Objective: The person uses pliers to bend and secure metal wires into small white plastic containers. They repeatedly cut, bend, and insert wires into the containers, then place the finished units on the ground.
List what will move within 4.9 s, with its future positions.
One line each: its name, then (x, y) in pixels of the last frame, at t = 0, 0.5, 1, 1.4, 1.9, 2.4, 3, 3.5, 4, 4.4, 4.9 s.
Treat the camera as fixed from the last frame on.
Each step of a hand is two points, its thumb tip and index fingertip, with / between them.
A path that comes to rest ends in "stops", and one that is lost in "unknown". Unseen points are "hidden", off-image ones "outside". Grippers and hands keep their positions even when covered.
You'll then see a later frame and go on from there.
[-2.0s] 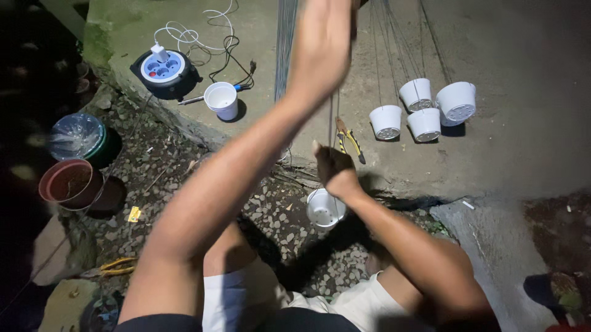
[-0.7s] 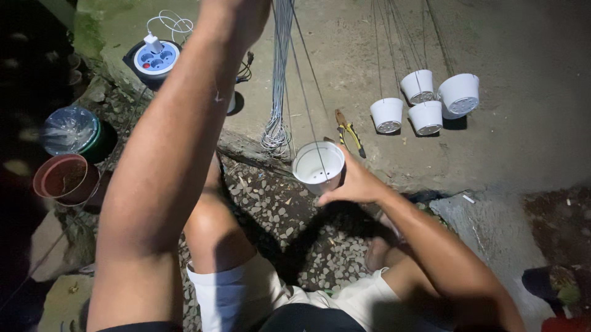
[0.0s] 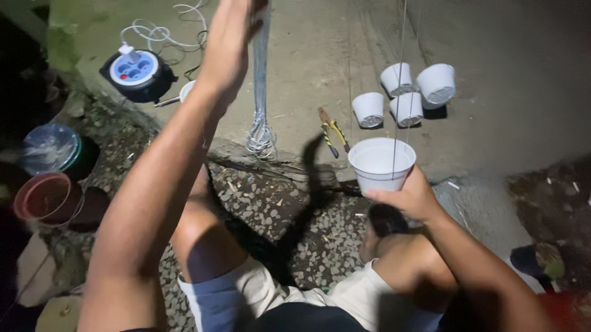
white plastic pot with wire hanger: (381, 166) (403, 243) (397, 140) (374, 67) (369, 81) (363, 80) stops
bundle of wire hangers: (261, 88) (261, 88) (261, 88) (261, 88) (261, 88) (261, 88) (260, 90) (262, 97) stops
left hand: (241, 3)/(262, 2) (306, 117)/(314, 119) (313, 146)/(320, 150) (313, 152)/(317, 147) (312, 166)/(312, 153) (300, 160)/(302, 149) (301, 167)/(301, 153) (280, 161)/(283, 155) (252, 150)/(247, 151) (247, 140)/(247, 143) (253, 143)/(253, 145)
right hand: (370, 196)/(372, 158) (405, 256)/(382, 242) (391, 145)/(392, 144) (369, 68)/(375, 74) (376, 77)/(402, 70) (249, 139)/(255, 135) (256, 142)/(257, 143) (274, 138)/(275, 137) (270, 146)/(279, 140) (276, 144)/(277, 141) (272, 149)/(282, 143)

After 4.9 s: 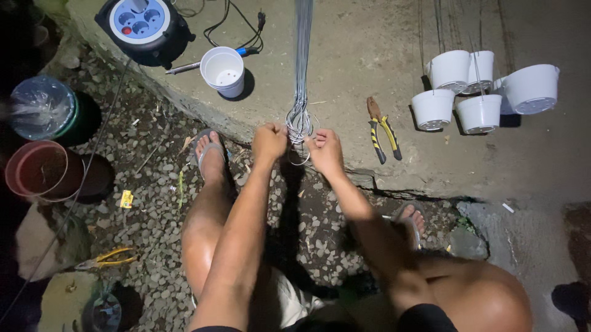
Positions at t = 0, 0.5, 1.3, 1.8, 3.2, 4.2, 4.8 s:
left hand: (287, 128)/(285, 130) (295, 143)/(284, 119) (275, 116)/(278, 125) (283, 120)/(285, 128) (267, 115)/(273, 120) (290, 127)/(279, 119) (289, 125)/(283, 121)
right hand: (308, 139)/(320, 132) (295, 137)/(291, 131) (302, 128)/(297, 127) (294, 124)/(293, 127) (304, 119)/(300, 121) (306, 129)/(309, 135) (305, 133)/(308, 133)

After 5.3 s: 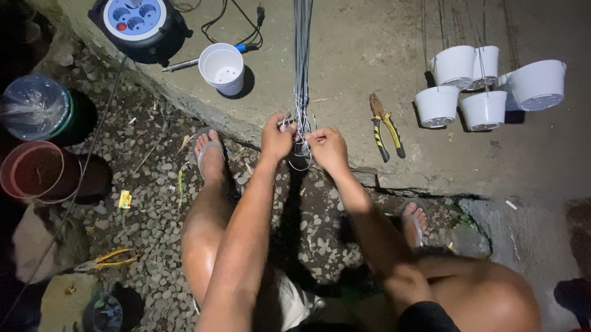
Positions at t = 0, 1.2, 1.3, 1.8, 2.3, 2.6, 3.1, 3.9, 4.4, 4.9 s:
bundle of wire hangers: (301, 74) (301, 83) (301, 82) (293, 82) (305, 82) (309, 79) (314, 76) (315, 81) (286, 105) (283, 185)
three-strand wire hanger with hook: hidden hidden hidden hidden (315, 110) (315, 115) (307, 122) (318, 165) (279, 204) (272, 231)
left hand: (294, 124)/(289, 116) (298, 120)/(291, 111) (298, 119)/(292, 110) (286, 111)/(288, 108) (287, 107)/(291, 103) (287, 103)/(291, 100) (279, 103)/(284, 99) (301, 98)/(299, 93) (265, 107)/(259, 102) (283, 159)/(276, 155)
right hand: (307, 135)/(313, 139) (313, 131)/(320, 135) (310, 132)/(315, 136) (324, 136)/(320, 141) (334, 148)/(329, 150) (340, 152)/(335, 155) (321, 173)/(316, 177) (299, 236)/(299, 248) outside outside

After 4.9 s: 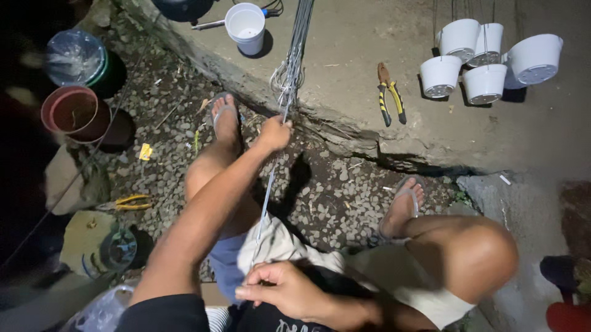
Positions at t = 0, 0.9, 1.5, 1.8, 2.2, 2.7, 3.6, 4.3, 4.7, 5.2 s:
three-strand wire hanger with hook: (273, 173) (224, 142) (184, 165) (127, 177) (316, 92) (383, 15) (446, 42) (417, 57) (401, 46) (420, 70)
left hand: (291, 121)/(284, 119) (197, 176)/(196, 169) (74, 261)/(72, 238) (35, 249)/(50, 196) (270, 108)/(276, 101) outside outside outside outside (466, 26)/outside
right hand: (241, 295)/(243, 297) (252, 116)/(243, 134) (253, 94)/(240, 106) (271, 99)/(272, 116) (316, 114)/(304, 94) (366, 103)/(353, 108) (422, 100)/(411, 95) (402, 109)/(407, 106) (399, 111)/(400, 109) (397, 116)/(407, 108)

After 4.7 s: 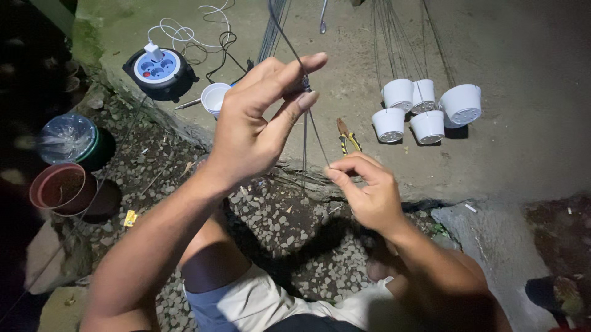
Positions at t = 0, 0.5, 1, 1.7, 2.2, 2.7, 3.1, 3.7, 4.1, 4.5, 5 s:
three-strand wire hanger with hook: (312, 129) (327, 146) (329, 149) (320, 143) (326, 143) (333, 149) (327, 149) (311, 137) (309, 132) (317, 117) (314, 124)
left hand: (312, 101)/(319, 62) (336, 121)/(341, 100) (343, 129)/(348, 105) (330, 109)/(322, 98) (325, 116)/(337, 87) (332, 125)/(343, 103) (332, 122)/(337, 102) (309, 82)/(318, 58) (295, 81)/(297, 52) (302, 169)/(296, 155) (294, 185)/(286, 180)
right hand: (332, 173)/(333, 171) (329, 178)/(334, 172) (340, 174)/(332, 165) (330, 176)/(332, 175) (340, 166)/(347, 157) (335, 179)/(338, 174) (330, 179)/(332, 177) (318, 214)/(318, 213) (318, 228)/(315, 226) (317, 158)/(314, 158) (309, 117)/(308, 118)

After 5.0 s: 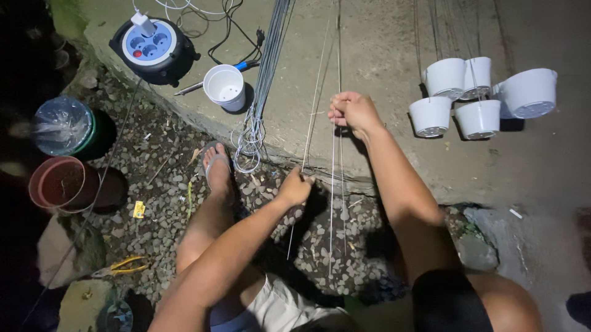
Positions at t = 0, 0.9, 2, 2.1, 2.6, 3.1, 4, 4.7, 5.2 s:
three-strand wire hanger with hook: (338, 106) (332, 131) (332, 150) (331, 148) (335, 153) (332, 164) (340, 174) stops
yellow and black pliers: (379, 136) (379, 136) (379, 136) (376, 140) (381, 131) (387, 227) (382, 250) stops
left hand: (313, 175)/(304, 167) (337, 184)/(344, 177) (330, 191)/(340, 185) (328, 194)/(338, 190) (334, 205)/(341, 200) (331, 211)/(337, 207) (340, 221)/(345, 214) (341, 225)/(346, 218) (341, 226)/(346, 219)
right hand: (333, 100)/(332, 101) (317, 186)/(320, 175) (353, 169)/(358, 150) (369, 151)/(382, 134) (379, 143)/(393, 134) (392, 245)/(389, 237) (403, 268)/(383, 251) (406, 270)/(386, 255) (398, 266)/(383, 252)

